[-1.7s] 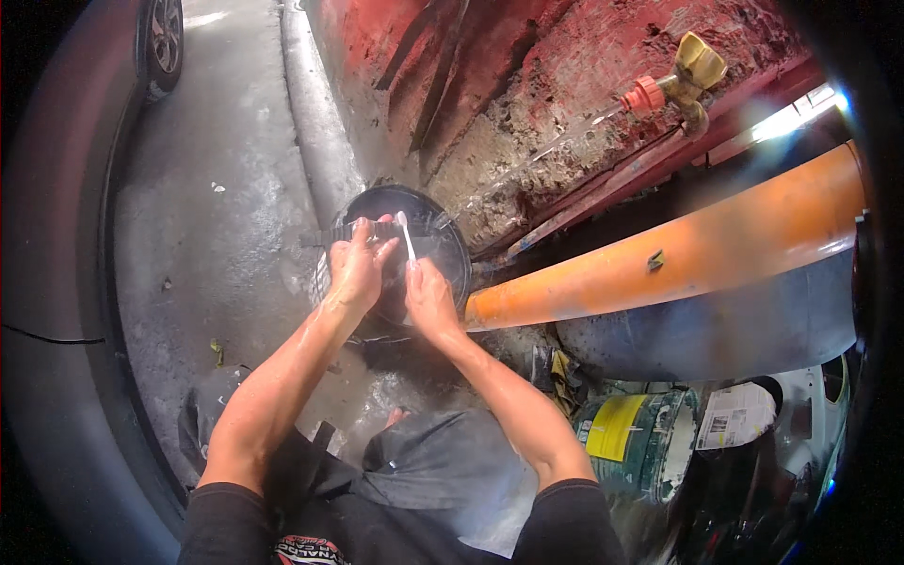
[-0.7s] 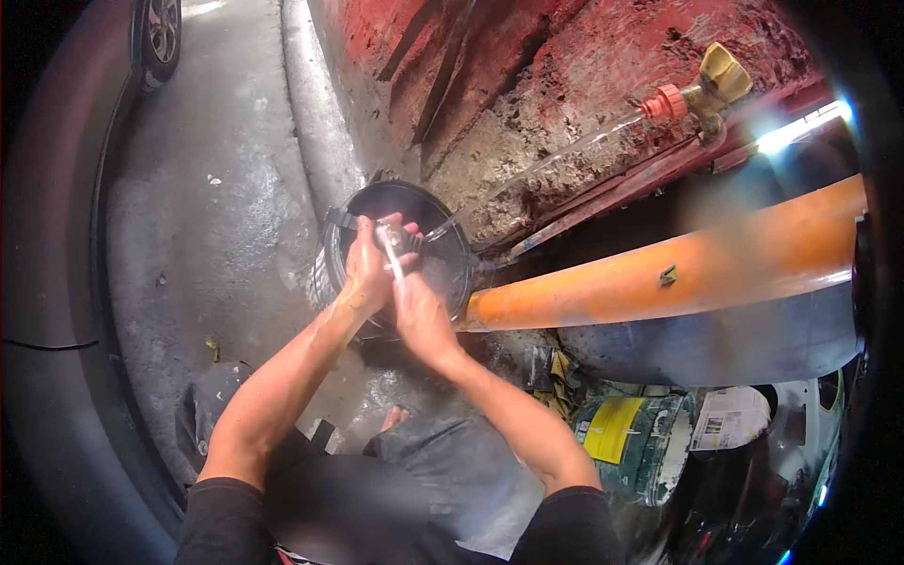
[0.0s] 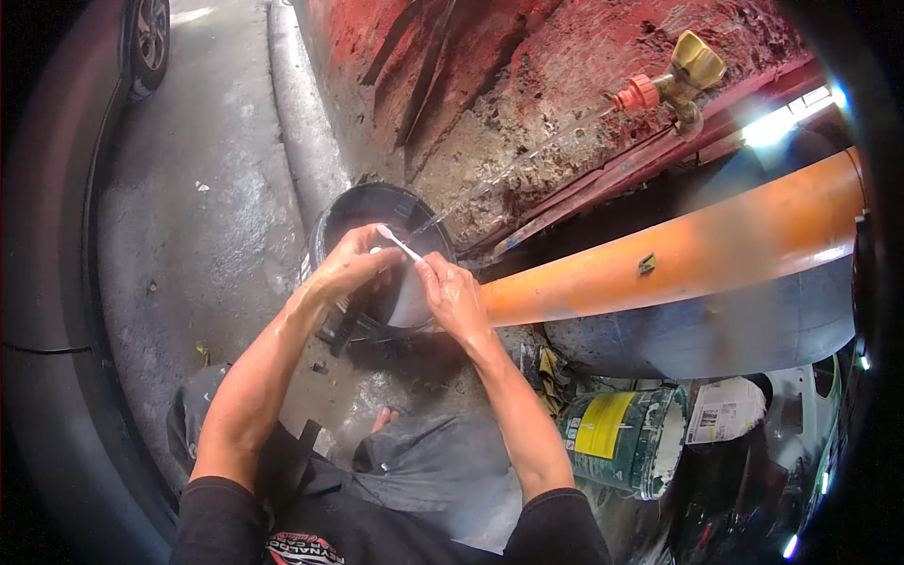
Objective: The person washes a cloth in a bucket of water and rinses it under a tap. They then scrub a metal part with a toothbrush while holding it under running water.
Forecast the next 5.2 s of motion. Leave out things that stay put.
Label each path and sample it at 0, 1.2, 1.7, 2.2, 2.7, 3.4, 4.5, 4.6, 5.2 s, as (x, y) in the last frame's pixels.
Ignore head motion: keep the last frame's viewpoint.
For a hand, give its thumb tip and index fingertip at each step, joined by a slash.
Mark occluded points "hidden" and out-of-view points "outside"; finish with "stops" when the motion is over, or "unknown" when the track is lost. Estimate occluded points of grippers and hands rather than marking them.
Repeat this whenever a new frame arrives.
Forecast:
white toothbrush: (410, 253) (446, 270) (453, 267) (419, 268) (417, 255) (418, 262) (405, 269) (424, 267) (403, 272)
wristwatch with dark strap: (376, 251) (382, 256) (400, 243) (398, 250) (381, 226) (369, 228) (388, 241) (380, 233) (381, 229)
left hand: (398, 253)/(400, 241) (375, 241)/(386, 257) (400, 229)/(401, 247) (397, 231)/(404, 236) (370, 212)/(390, 219) (356, 205)/(386, 217) (380, 219)/(410, 237) (373, 214)/(403, 231) (368, 205)/(398, 218)
right hand: (423, 265)/(430, 271) (451, 262)/(432, 276) (456, 266)/(438, 276) (430, 277)/(426, 291) (428, 271)/(432, 278) (433, 274)/(434, 277) (424, 275)/(427, 276) (436, 277)/(439, 280) (424, 279)/(430, 285)

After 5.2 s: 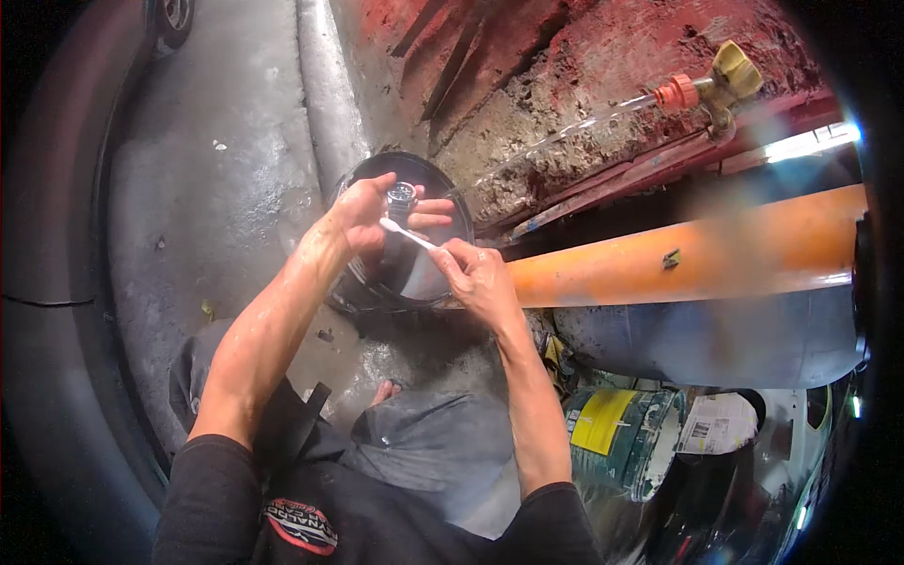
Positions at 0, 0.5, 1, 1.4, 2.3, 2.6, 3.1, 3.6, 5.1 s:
white toothbrush: (421, 242) (435, 228) (424, 219) (425, 241) (410, 279) (454, 227) (455, 220) (422, 241) (417, 230)
wristwatch with dark strap: (401, 196) (363, 170) (404, 190) (408, 191) (366, 163) (384, 172) (393, 191) (403, 190) (406, 189)
left hand: (389, 172)/(420, 187) (354, 153)/(386, 154) (387, 166)/(426, 178) (403, 164)/(424, 181) (359, 133)/(390, 142) (386, 136)/(410, 164) (385, 164)/(400, 175) (393, 164)/(411, 173) (394, 172)/(426, 186)
right hand: (442, 250)/(447, 258) (444, 243)/(442, 255) (426, 233)/(416, 252) (436, 256)/(439, 264) (424, 283)/(434, 290) (459, 235)/(443, 256) (463, 219)/(439, 237) (431, 255)/(435, 270) (441, 237)/(441, 246)

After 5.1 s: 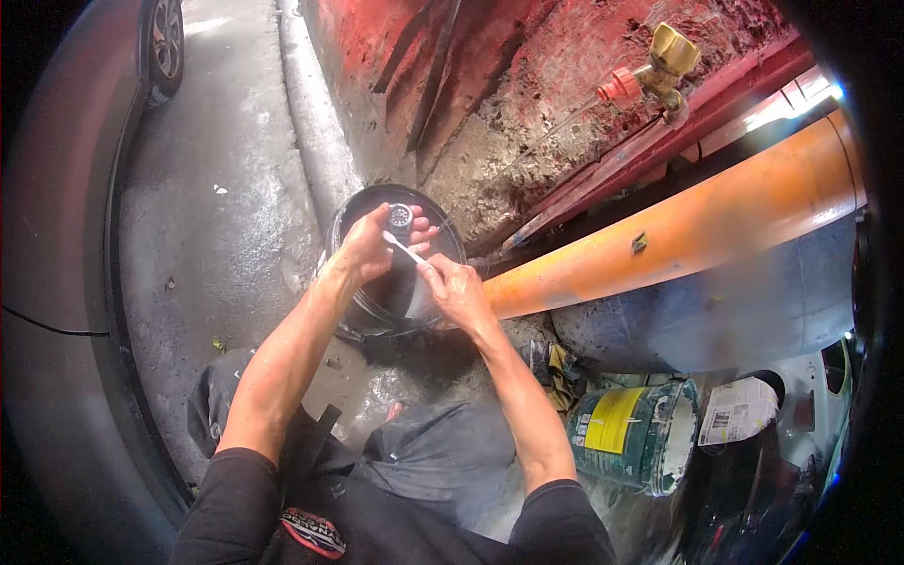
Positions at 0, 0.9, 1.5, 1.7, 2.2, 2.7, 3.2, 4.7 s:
white toothbrush: (412, 254) (688, 11) (490, 147) (408, 255) (430, 257) (446, 251) (423, 244) (446, 264)
wristwatch with dark strap: (400, 218) (389, 232) (392, 228) (398, 226) (390, 226) (395, 236) (396, 247) (405, 235)
left hand: (387, 202)/(418, 213) (380, 210)/(407, 223) (384, 206)/(415, 221) (383, 204)/(416, 220) (379, 205)/(410, 220) (386, 214)/(412, 222) (381, 203)/(406, 240) (411, 223)/(417, 233)
right hand: (435, 258)/(437, 267) (645, 24)/(687, 49) (480, 180)/(508, 182) (420, 266)/(436, 272) (434, 272)/(450, 277) (447, 263)/(458, 275) (431, 264)/(441, 273) (447, 276)/(449, 293)

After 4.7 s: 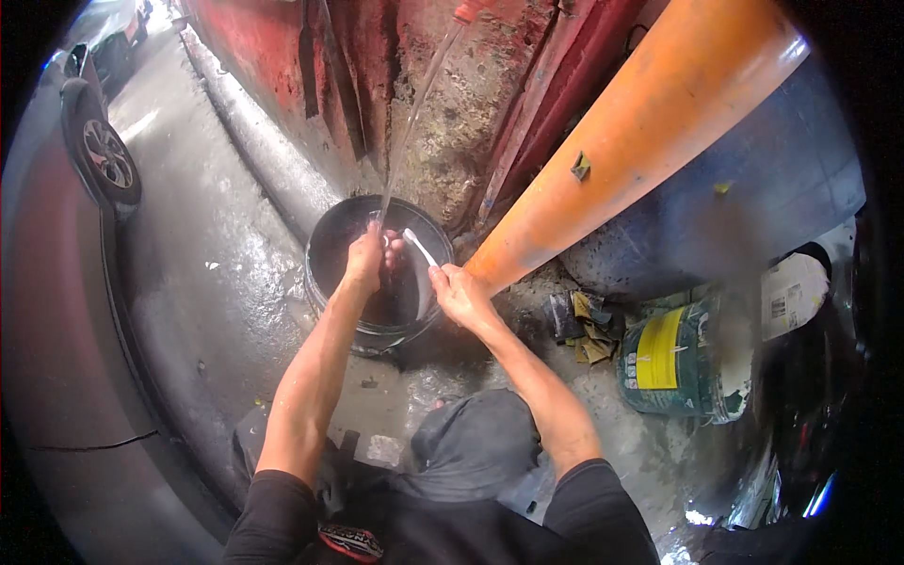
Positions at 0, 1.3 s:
left hand: (384, 229)/(393, 236) (402, 227)/(406, 232)
right hand: (432, 269)/(443, 283) (418, 234)/(414, 238)

